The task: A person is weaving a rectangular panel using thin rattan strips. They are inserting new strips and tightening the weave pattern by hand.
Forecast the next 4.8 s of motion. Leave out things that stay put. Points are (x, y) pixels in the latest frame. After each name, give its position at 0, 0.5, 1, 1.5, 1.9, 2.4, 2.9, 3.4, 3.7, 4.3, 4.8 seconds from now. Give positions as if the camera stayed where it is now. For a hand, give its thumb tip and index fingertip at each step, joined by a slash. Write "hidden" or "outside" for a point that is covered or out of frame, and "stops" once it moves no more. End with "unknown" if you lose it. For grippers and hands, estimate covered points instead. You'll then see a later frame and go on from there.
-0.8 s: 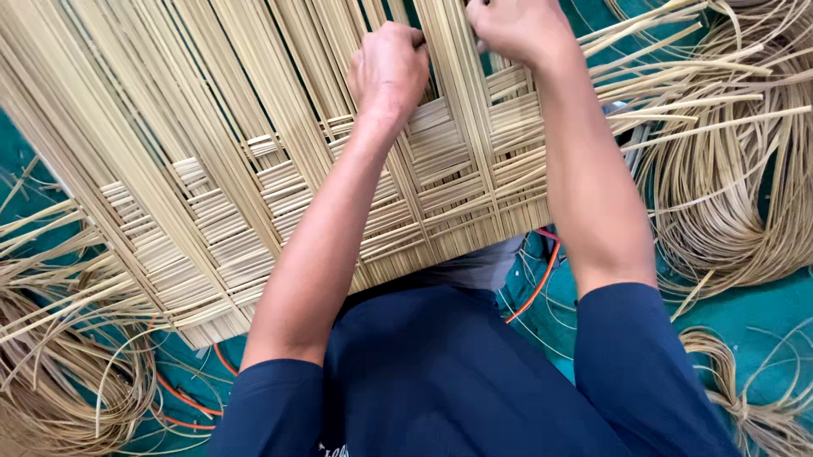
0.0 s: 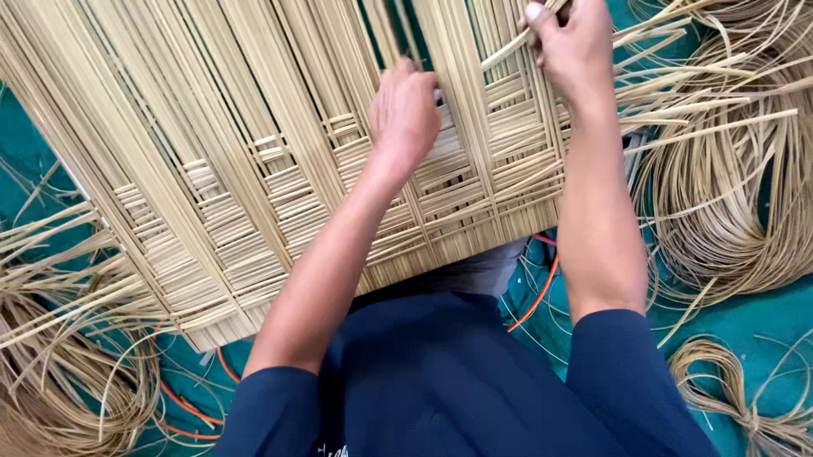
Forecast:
left hand: (425, 95)/(432, 105) (504, 49)/(503, 50) (498, 45)/(492, 31) (492, 36)/(505, 19) (494, 33)/(512, 12) (495, 26)/(512, 27) (499, 21)/(495, 18) (511, 54)/(514, 43) (491, 105)/(507, 72) (67, 203)/(70, 206) (93, 217)/(87, 245)
right hand: (530, 9)/(532, 10) (550, 19)/(548, 16) (518, 53)/(528, 12) (506, 38)/(533, 6) (507, 36)/(523, 29) (506, 31)/(538, 28) (515, 31)/(542, 25) outside/(563, 8) (558, 22)/(560, 2) (562, 16)/(568, 4) (574, 21)/(579, 3)

